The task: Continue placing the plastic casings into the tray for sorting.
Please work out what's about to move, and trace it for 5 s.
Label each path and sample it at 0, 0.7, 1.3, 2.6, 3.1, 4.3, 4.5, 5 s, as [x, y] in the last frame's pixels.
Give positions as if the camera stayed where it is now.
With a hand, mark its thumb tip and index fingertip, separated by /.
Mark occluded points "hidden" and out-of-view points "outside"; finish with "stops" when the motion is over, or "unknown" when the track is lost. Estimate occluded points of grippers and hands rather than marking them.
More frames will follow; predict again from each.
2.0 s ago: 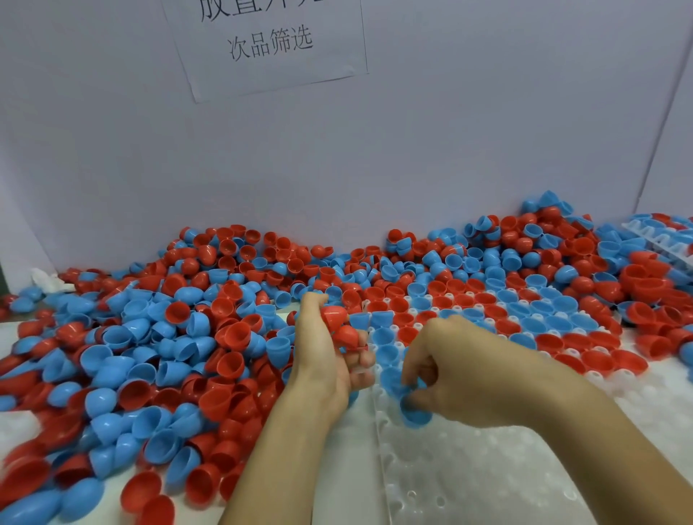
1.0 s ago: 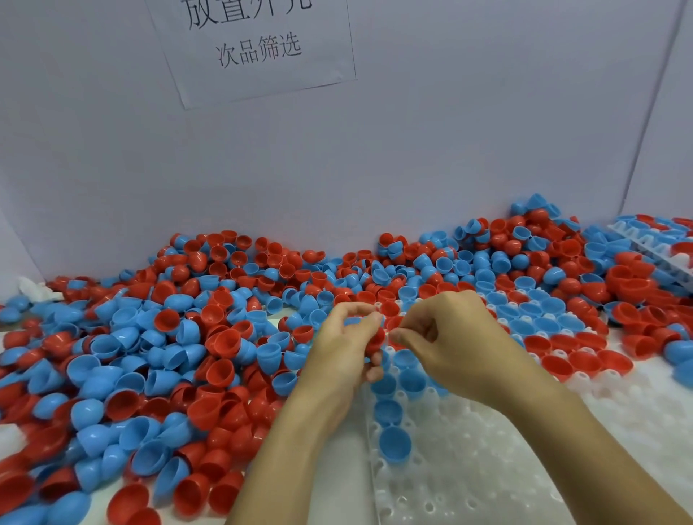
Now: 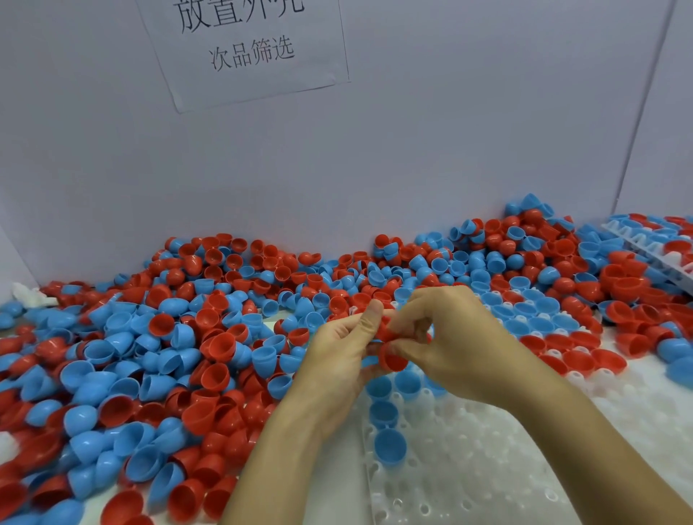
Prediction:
red plastic casing: [393, 356] [426, 446] [435, 450] stops
red plastic casing: [388, 327] [409, 412] [418, 420] [425, 420] stops
blue plastic casing: hidden hidden hidden [421, 311] [475, 450] hidden hidden hidden
blue plastic casing: hidden hidden hidden [422, 290] [451, 415] hidden hidden hidden
left hand: [380, 297]/[406, 321] [328, 292]/[350, 305] [329, 315]/[330, 294] [429, 325]/[415, 291] [330, 281]/[322, 268] [441, 282]/[427, 276] [422, 261]/[423, 258] [377, 232]/[381, 235]
right hand: [381, 343]/[377, 342] [419, 414]/[411, 399] [417, 423]/[421, 421] [424, 306]/[416, 304] [462, 436]/[456, 427] [474, 316]/[465, 324] [474, 311]/[466, 321] [467, 315]/[456, 320]

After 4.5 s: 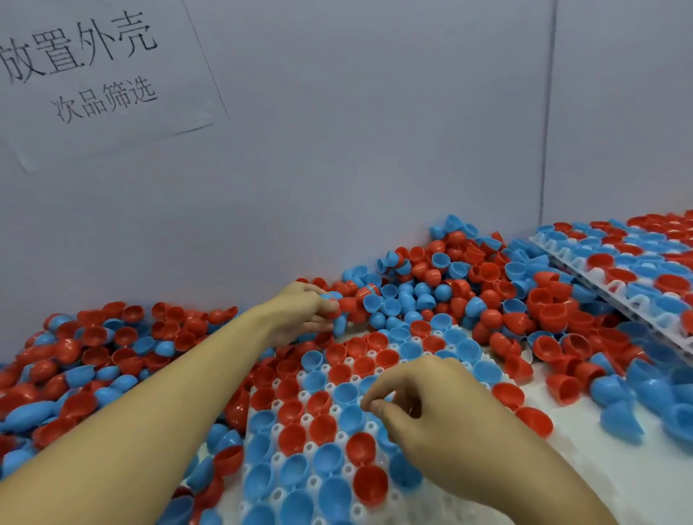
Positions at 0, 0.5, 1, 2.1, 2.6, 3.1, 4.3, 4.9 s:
blue plastic casing: hidden hidden hidden [331, 384] outside outside [311, 384] outside
blue plastic casing: hidden hidden hidden [329, 357] outside outside [282, 372] [381, 494]
red plastic casing: hidden hidden hidden [200, 390] [240, 392] [233, 390] [266, 452] [258, 402]
left hand: [338, 309]/[339, 305] [275, 287]/[283, 288] [321, 382]/[333, 359] [247, 375]/[219, 366] [222, 377]/[217, 360] [210, 380]/[211, 356] [275, 393]/[292, 361] [227, 378]/[255, 371]
right hand: [365, 390]/[358, 402] [358, 396]/[345, 404] [317, 357]/[321, 335] [329, 367]/[323, 378] outside outside [331, 368]/[319, 367] outside/[373, 524]

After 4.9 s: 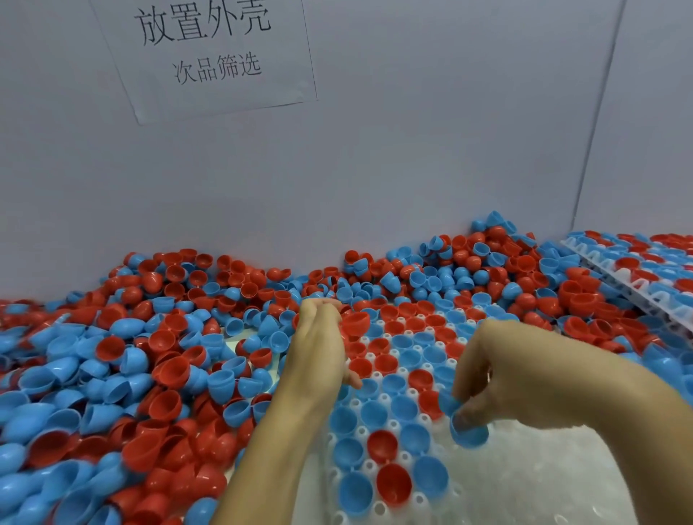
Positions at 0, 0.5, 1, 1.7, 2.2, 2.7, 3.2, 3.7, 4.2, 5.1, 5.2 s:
blue plastic casing: [469, 433] [465, 467] stops
blue plastic casing: [450, 403] [447, 432] stops
red plastic casing: [354, 324] [356, 319] [433, 353] [495, 458] stops
red plastic casing: hidden [372, 303] [427, 330] [478, 427] stops
handful of plastic casings: hidden hidden hidden hidden hidden hidden [377, 268] [317, 248] [331, 258] [319, 305] [324, 314]
left hand: [328, 304]/[348, 302] [383, 319]/[353, 288] [449, 369]/[437, 317] [400, 340]/[394, 311] [362, 316]/[364, 309] [431, 262]/[394, 242] [382, 271]/[363, 263] [318, 241]/[318, 230] [340, 259]/[340, 240] [350, 300]/[334, 287] [354, 303]/[341, 291]
right hand: [438, 426]/[450, 417] [445, 419]/[431, 415] [427, 349]/[428, 357] [468, 419]/[464, 419] [448, 372]/[445, 379] [469, 297]/[462, 302] [471, 301]/[463, 307] [464, 301]/[460, 308] [445, 296]/[435, 298] [399, 304]/[400, 295] [390, 310]/[393, 313]

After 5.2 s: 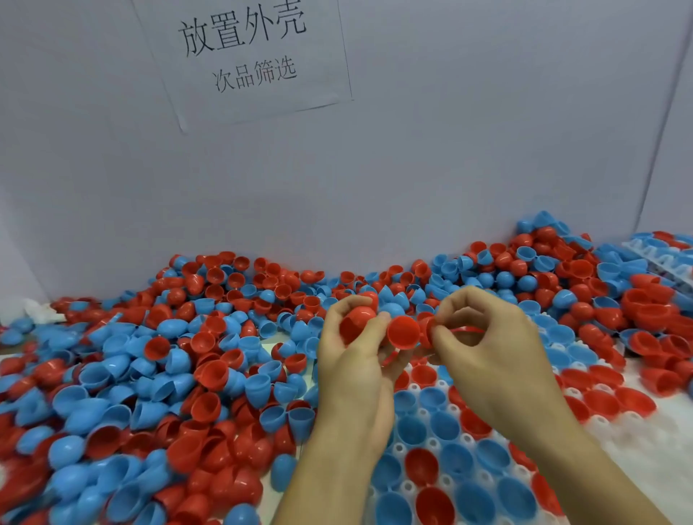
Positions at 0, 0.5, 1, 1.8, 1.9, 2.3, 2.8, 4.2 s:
red plastic casing: [403, 332] [402, 341] [414, 363] [589, 484] [596, 491] stops
red plastic casing: [429, 330] [424, 326] [418, 335] [560, 450] stops
blue plastic casing: hidden hidden hidden hidden hidden hidden [486, 352] [462, 358]
handful of plastic casings: [360, 324] [355, 330] [362, 355] [395, 345] [396, 345] [405, 346] [425, 342] [389, 332]
left hand: [391, 313]/[378, 301] [386, 318]/[372, 308] [394, 339]/[386, 332] [432, 338]/[422, 324] [433, 339]/[423, 325] [442, 342]/[432, 330] [462, 346]/[452, 326] [419, 318]/[410, 315]
right hand: [429, 322]/[433, 326] [428, 324]/[409, 314] [412, 347]/[405, 336] [573, 460]/[540, 441] [570, 465]/[541, 448] [543, 443]/[538, 444] [473, 327]/[465, 318] [469, 313]/[462, 350]

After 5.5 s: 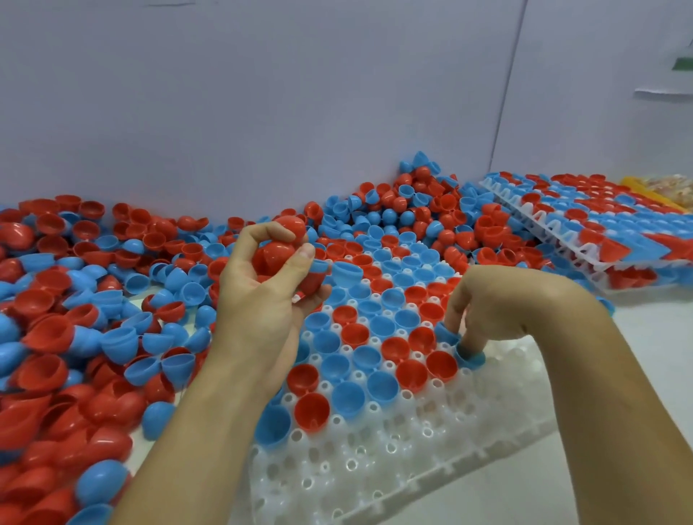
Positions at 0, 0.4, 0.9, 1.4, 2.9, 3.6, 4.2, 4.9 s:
blue plastic casing: [345, 273] [357, 281] [360, 273] [488, 322] [495, 345] stops
blue plastic casing: hidden hidden hidden [466, 300] [474, 323] stops
red plastic casing: hidden hidden hidden hidden hidden [308, 242] [315, 227] hidden
handful of plastic casings: [284, 257] [297, 254] [322, 259] [284, 259] [267, 268] [301, 276] [304, 266] [297, 278]
left hand: [314, 247]/[299, 236] [342, 253]/[324, 239] [373, 273]/[351, 255] [324, 255]/[306, 247] [296, 251]/[292, 252] [319, 255]/[321, 253] [305, 246]/[313, 240] [345, 260]/[335, 252]
right hand: [454, 351]/[437, 338] [361, 236]/[364, 263] [356, 284]/[361, 297] [466, 313]/[465, 306] [470, 207]/[462, 208] [326, 236]/[306, 245] [338, 217]/[333, 207] [320, 220]/[329, 216]

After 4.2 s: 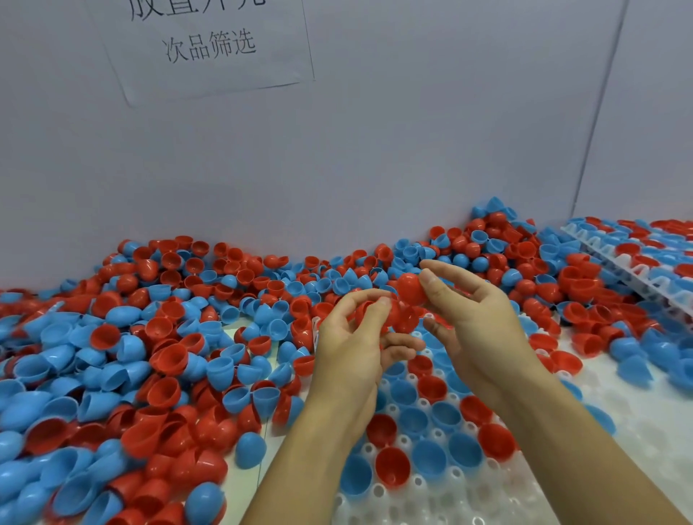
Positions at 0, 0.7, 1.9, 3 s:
red plastic casing: [410, 289] hidden [624, 397] [622, 422]
handful of plastic casings: [384, 315] [380, 329] [420, 336] [376, 306]
left hand: [387, 297]/[394, 291] [428, 314]/[417, 305] [418, 307]/[427, 308] [373, 297]/[386, 293]
right hand: [423, 273]/[416, 261] [405, 275]/[413, 271] [599, 380]/[576, 374] [395, 274]/[377, 311]

